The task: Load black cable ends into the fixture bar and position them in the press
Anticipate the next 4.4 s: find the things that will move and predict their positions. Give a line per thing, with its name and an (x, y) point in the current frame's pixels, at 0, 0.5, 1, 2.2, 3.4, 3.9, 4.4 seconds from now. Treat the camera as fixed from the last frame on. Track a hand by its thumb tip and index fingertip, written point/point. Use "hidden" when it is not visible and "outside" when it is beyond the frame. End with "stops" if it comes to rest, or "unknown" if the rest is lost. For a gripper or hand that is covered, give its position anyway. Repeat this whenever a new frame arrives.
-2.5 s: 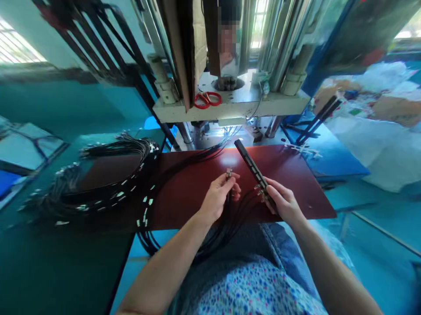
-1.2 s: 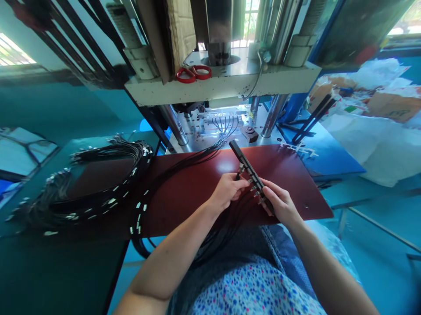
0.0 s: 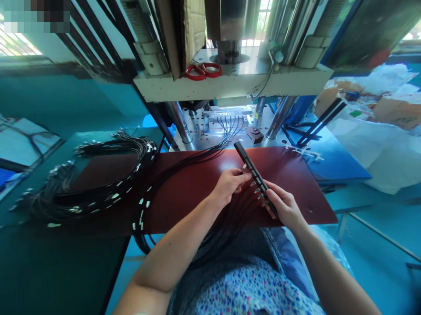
bundle of black cables: (230, 221) (230, 222) (229, 221) (224, 223) (232, 192) stops
bundle of black cables: (160, 179) (160, 179) (160, 179) (160, 179) (169, 169) stops
left hand: (255, 174)/(246, 179) (237, 162)/(239, 169) (248, 170)/(244, 176) (239, 163)/(235, 171) (227, 152)/(221, 147) (224, 151)/(221, 144) (228, 151)/(224, 147)

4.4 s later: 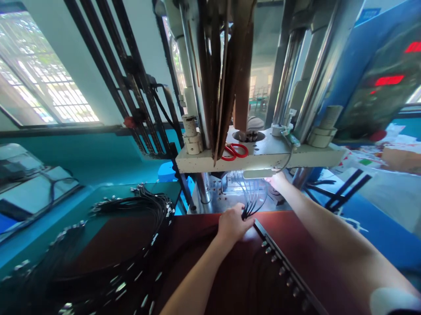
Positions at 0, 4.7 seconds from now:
bundle of black cables: (263, 284) (249, 243)
left hand: (251, 218)/(245, 211) (241, 195)/(241, 187)
right hand: (268, 159)/(262, 164) (258, 186)/(253, 185)

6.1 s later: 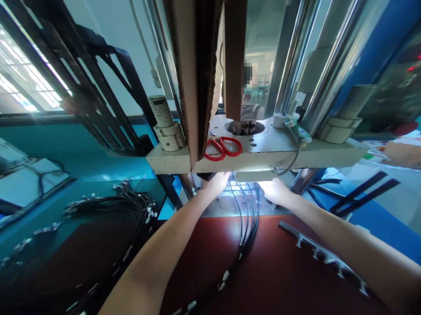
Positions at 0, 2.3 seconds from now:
left hand: (231, 173)/(232, 171) (241, 182)/(238, 171)
right hand: (264, 183)/(256, 180) (247, 179)/(237, 178)

